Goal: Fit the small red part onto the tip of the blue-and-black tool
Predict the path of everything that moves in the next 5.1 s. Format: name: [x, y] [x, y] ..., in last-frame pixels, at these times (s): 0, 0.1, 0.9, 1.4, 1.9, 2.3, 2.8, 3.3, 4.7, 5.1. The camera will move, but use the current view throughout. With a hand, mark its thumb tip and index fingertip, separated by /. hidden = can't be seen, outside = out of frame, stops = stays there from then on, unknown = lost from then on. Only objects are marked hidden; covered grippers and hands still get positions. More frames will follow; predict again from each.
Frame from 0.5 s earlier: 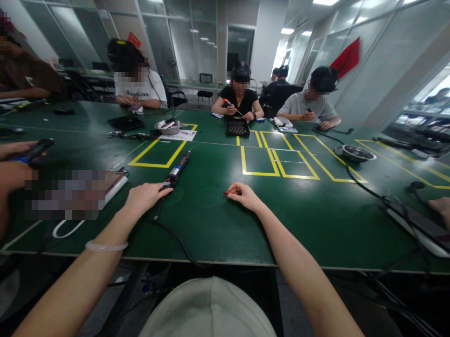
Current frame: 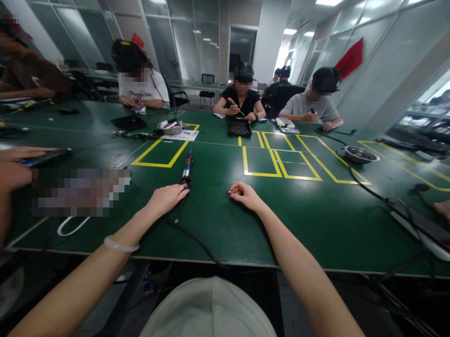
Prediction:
blue-and-black corded electric screwdriver: [187, 171] [193, 173] [223, 179] [224, 180] [225, 180] [225, 178] [206, 173] [164, 163] stops
left hand: [189, 192]/[184, 195] [196, 194]/[190, 197] [230, 206]/[224, 207] [230, 208]/[223, 209] [227, 197]/[219, 197] [232, 199]/[230, 188] [209, 193]/[209, 183] [166, 175]/[162, 167] [229, 196]/[228, 194] [228, 197]/[228, 195]

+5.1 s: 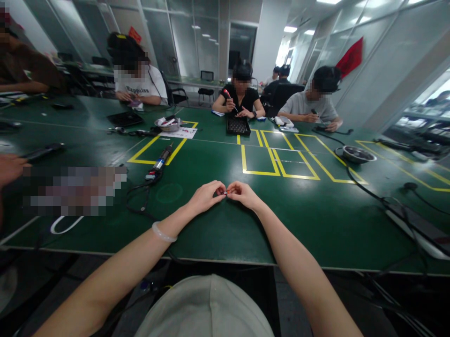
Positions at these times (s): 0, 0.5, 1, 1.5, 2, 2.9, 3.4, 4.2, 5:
blue-and-black corded electric screwdriver: [159, 164] [159, 164] [163, 164] [188, 171] [221, 178] [222, 178] [221, 177] [173, 165] [162, 164]
left hand: [226, 196]/[226, 193] [177, 176]/[175, 173] [161, 184]/[154, 188] [199, 191]/[192, 191] [226, 207]/[220, 206] [221, 192]/[223, 181] [231, 196]/[228, 185] [176, 180]/[177, 169] [185, 172]/[180, 172]

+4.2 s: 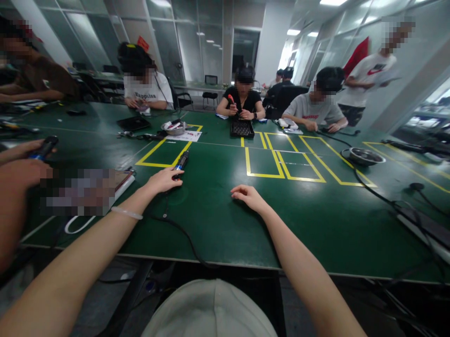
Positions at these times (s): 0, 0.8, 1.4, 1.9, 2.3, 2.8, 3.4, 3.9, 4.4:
blue-and-black corded electric screwdriver: [179, 168] [169, 166] [169, 166] [169, 166] [169, 167] [183, 170] [225, 183] stops
left hand: [182, 182]/[183, 172] [190, 174]/[186, 175] [233, 197]/[234, 194] [224, 192]/[223, 183] [166, 183]/[153, 188] [195, 187]/[188, 190] [233, 209]/[226, 210] [232, 210]/[226, 210] [232, 200]/[227, 190]

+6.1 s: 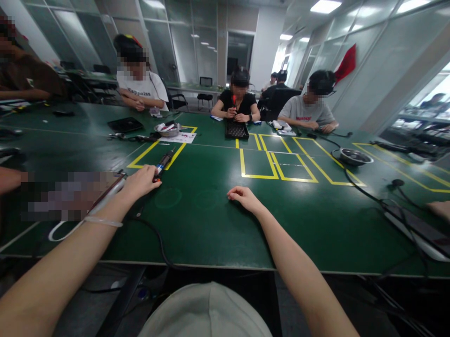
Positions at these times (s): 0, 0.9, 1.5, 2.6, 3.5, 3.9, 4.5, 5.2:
blue-and-black corded electric screwdriver: [161, 168] [157, 170] [157, 170] [169, 170] [221, 186] [221, 186] [221, 186] [214, 184]
small red part: hidden [217, 188] [224, 196] [227, 196] [228, 200] [228, 201] [226, 201] hidden
left hand: [162, 183]/[158, 175] [217, 192]/[220, 189] [228, 201]/[230, 190] [180, 189]/[173, 193] [227, 216]/[220, 217] [227, 216]/[221, 218] [228, 210]/[221, 209] [219, 203]/[220, 189]
right hand: [230, 195]/[228, 196] [230, 192]/[229, 196] [225, 201]/[227, 197] [230, 198]/[232, 194] [229, 205]/[232, 200] [228, 204]/[231, 200] [228, 202]/[231, 199] [231, 194]/[231, 196]

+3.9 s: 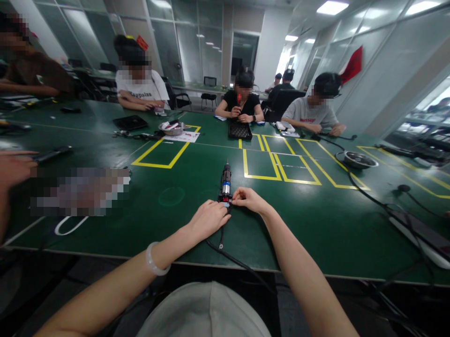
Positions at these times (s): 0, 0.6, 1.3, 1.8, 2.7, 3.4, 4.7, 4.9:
blue-and-black corded electric screwdriver: [226, 185] [226, 186] [218, 183] [174, 168] [163, 164] [163, 164] [161, 167] [166, 166]
left hand: [230, 215]/[224, 217] [231, 209]/[224, 208] [222, 202]/[223, 188] [176, 184]/[178, 172] [177, 171]/[174, 172] [229, 199]/[228, 197] [158, 184]/[150, 187] [171, 185]/[164, 187]
right hand: [231, 203]/[234, 200] [231, 202]/[234, 199] [234, 194]/[234, 196] [233, 194]/[234, 196] [233, 195]/[234, 196] [230, 198]/[232, 196] stops

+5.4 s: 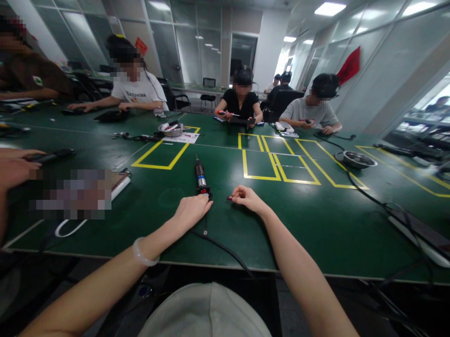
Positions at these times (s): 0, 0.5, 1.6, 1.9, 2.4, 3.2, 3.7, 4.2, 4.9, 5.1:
blue-and-black corded electric screwdriver: [201, 180] [224, 185] [224, 184] [221, 183] [175, 171] [158, 167] stops
small red part: [230, 198] [230, 200] hidden hidden hidden hidden [225, 189] [230, 196] stops
left hand: [212, 202]/[206, 203] [230, 214]/[224, 214] [235, 202]/[231, 189] [225, 202]/[226, 188] [179, 186]/[179, 175] [159, 179]/[152, 176] [224, 193]/[229, 189] [230, 197]/[228, 195] [181, 182]/[178, 179] [153, 181]/[143, 180]

